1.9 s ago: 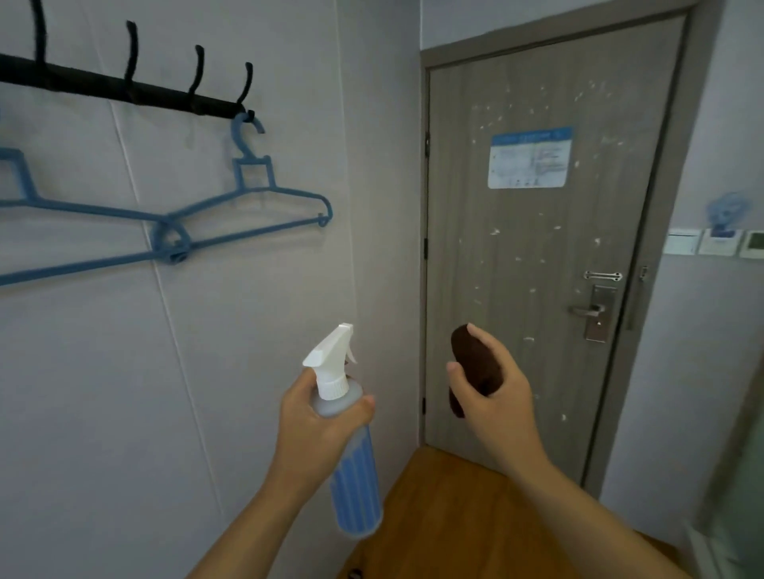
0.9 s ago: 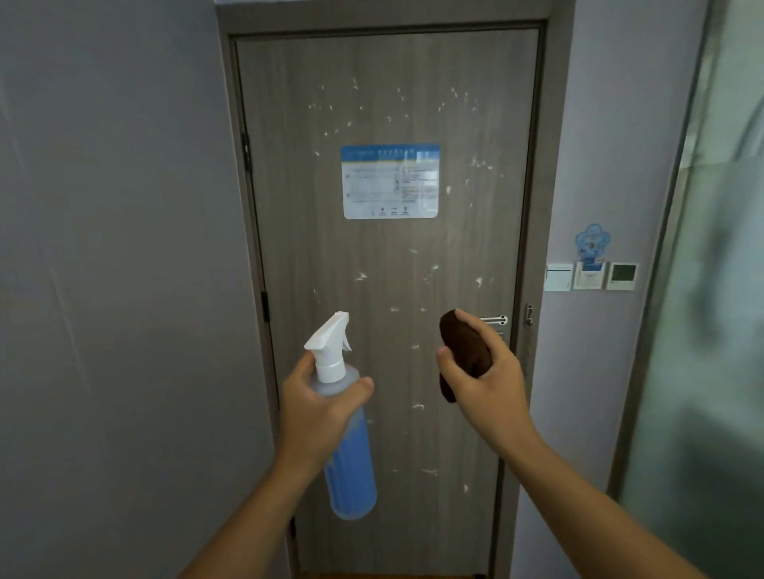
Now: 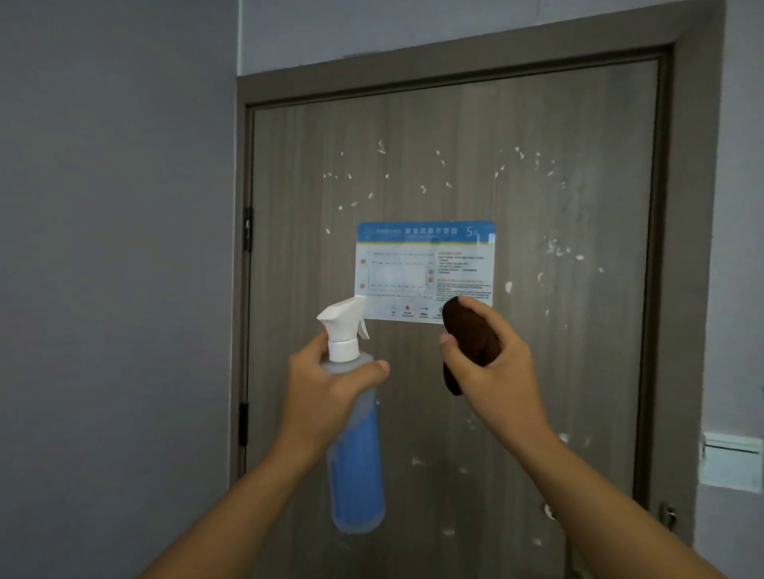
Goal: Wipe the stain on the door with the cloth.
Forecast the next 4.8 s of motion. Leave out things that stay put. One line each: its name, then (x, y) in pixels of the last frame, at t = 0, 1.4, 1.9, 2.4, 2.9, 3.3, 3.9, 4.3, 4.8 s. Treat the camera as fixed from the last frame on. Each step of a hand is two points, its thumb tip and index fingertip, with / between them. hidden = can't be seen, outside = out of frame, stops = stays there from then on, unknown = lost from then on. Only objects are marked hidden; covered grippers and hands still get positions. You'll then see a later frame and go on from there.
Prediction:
blue spray bottle with white trigger: (352, 424) (281, 233) (266, 225) (269, 231) (262, 226) stops
dark brown cloth: (469, 343) (362, 180) (350, 129) (336, 158) (346, 132) (347, 159) (341, 148) (329, 186) (327, 191)
left hand: (387, 367)/(366, 356) (297, 198)/(292, 187) (278, 183)/(274, 178) (281, 190)/(275, 186) (275, 186)/(269, 179) stops
right hand: (444, 338)/(458, 301) (345, 174)/(355, 149) (352, 147)/(346, 120) (324, 178)/(330, 144) (341, 148)/(340, 123) (348, 176)/(339, 148) (331, 164)/(336, 139) (326, 203)/(322, 181) (319, 207)/(324, 186)

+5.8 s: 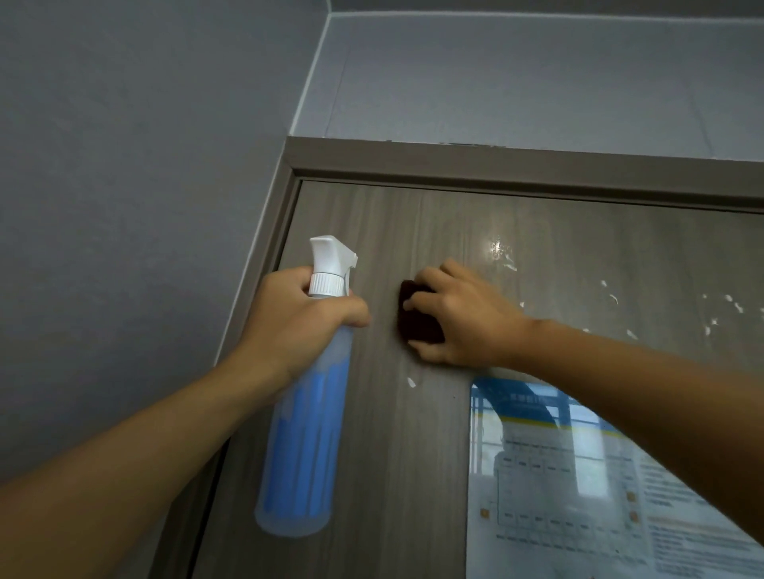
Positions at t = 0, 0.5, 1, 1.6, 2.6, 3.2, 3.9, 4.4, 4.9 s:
blue spray bottle with white trigger: (312, 390) (315, 393) (404, 405) (466, 377) (378, 334) (368, 336) (380, 339) stops
dark brown cloth: (421, 314) (427, 297) (568, 238) (585, 242) (534, 235) (526, 260) (526, 220) (526, 233) (527, 296)
left hand: (370, 313)/(343, 308) (371, 315)/(350, 309) (466, 339)/(452, 315) (521, 305)/(500, 287) (430, 287)/(419, 276) (416, 284)/(417, 276) (433, 286)/(417, 276) stops
right hand: (412, 345)/(410, 309) (415, 323)/(417, 286) (546, 257)/(566, 214) (566, 267)/(582, 230) (521, 241)/(516, 222) (512, 278)/(502, 251) (503, 233)/(511, 213) (504, 246)/(507, 225) (523, 316)/(502, 290)

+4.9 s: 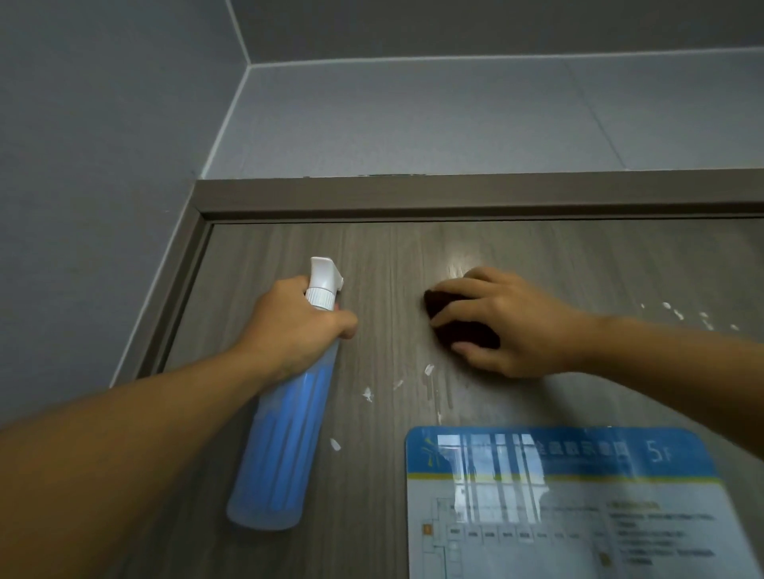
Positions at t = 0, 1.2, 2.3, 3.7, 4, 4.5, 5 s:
blue spray bottle with white trigger: (294, 395) (296, 393) (295, 390) (293, 382) (258, 537) outside outside
dark brown cloth: (458, 325) (451, 352) (427, 364) (424, 339) (418, 323) stops
left hand: (355, 326)/(333, 317) (353, 328)/(332, 317) (354, 328)/(333, 317) (356, 325)/(334, 315) (337, 422)/(316, 406) (345, 461)/(332, 425) (313, 485)/(302, 457)
right hand: (455, 348)/(433, 322) (457, 380)/(422, 352) (426, 395)/(404, 362) (419, 367)/(401, 328) (409, 348)/(400, 309) stops

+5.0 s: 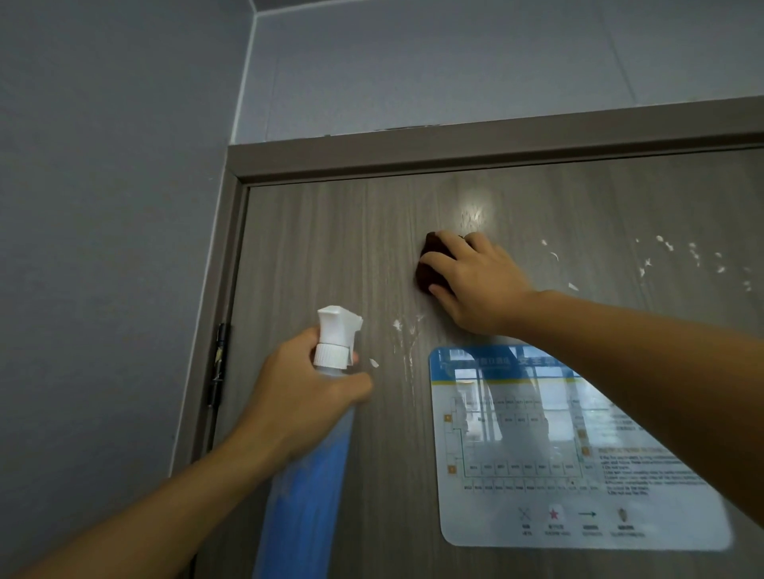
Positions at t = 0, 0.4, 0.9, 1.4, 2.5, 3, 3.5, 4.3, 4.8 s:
blue spray bottle with white trigger: (313, 463) (303, 490) (294, 456) (290, 417) (291, 422) (297, 420) stops
dark brown cloth: (436, 264) (435, 264) (435, 265) (423, 324) (435, 271) (415, 278) (399, 325) (386, 320) (398, 308)
left hand: (365, 385)/(355, 367) (361, 418)/(350, 397) (342, 381)/(339, 363) (329, 359)/(332, 342) (332, 361)/(334, 342) stops
right hand: (428, 287)/(423, 257) (428, 287)/(423, 255) (427, 287)/(424, 254) (420, 350)/(411, 326) (424, 288)/(417, 263) (408, 296)/(403, 268) (402, 347)/(391, 326) (378, 347)/(376, 322) (393, 335)/(385, 306)

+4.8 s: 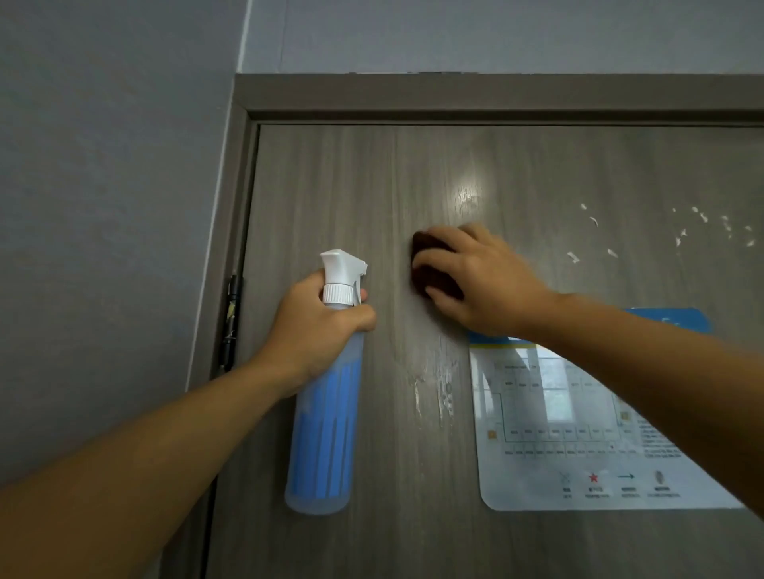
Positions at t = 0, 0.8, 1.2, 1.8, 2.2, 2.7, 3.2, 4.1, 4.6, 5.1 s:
blue spray bottle with white trigger: (330, 384) (329, 382) (330, 381) (330, 383) (329, 386) (331, 386) (331, 389) (332, 390) (343, 393) (460, 366)
dark brown cloth: (434, 266) (447, 283) (426, 372) (433, 274) (426, 253) (475, 205) (456, 218) (405, 247) (500, 213) (590, 235)
left hand: (371, 319)/(364, 299) (370, 318)/(365, 300) (371, 318)/(365, 296) (369, 316)/(367, 298) (370, 317)/(368, 297) (370, 318)/(368, 297) (371, 319)/(366, 300) (373, 319)/(368, 296) (378, 324)/(373, 293) (509, 290)/(491, 273)
right hand: (430, 294)/(419, 264) (445, 311)/(430, 288) (423, 404)/(407, 375) (427, 298)/(424, 274) (415, 274)/(421, 251) (466, 221)/(471, 202) (453, 252)/(441, 210) (395, 276)/(399, 245) (486, 233)/(496, 212) (584, 263)/(588, 236)

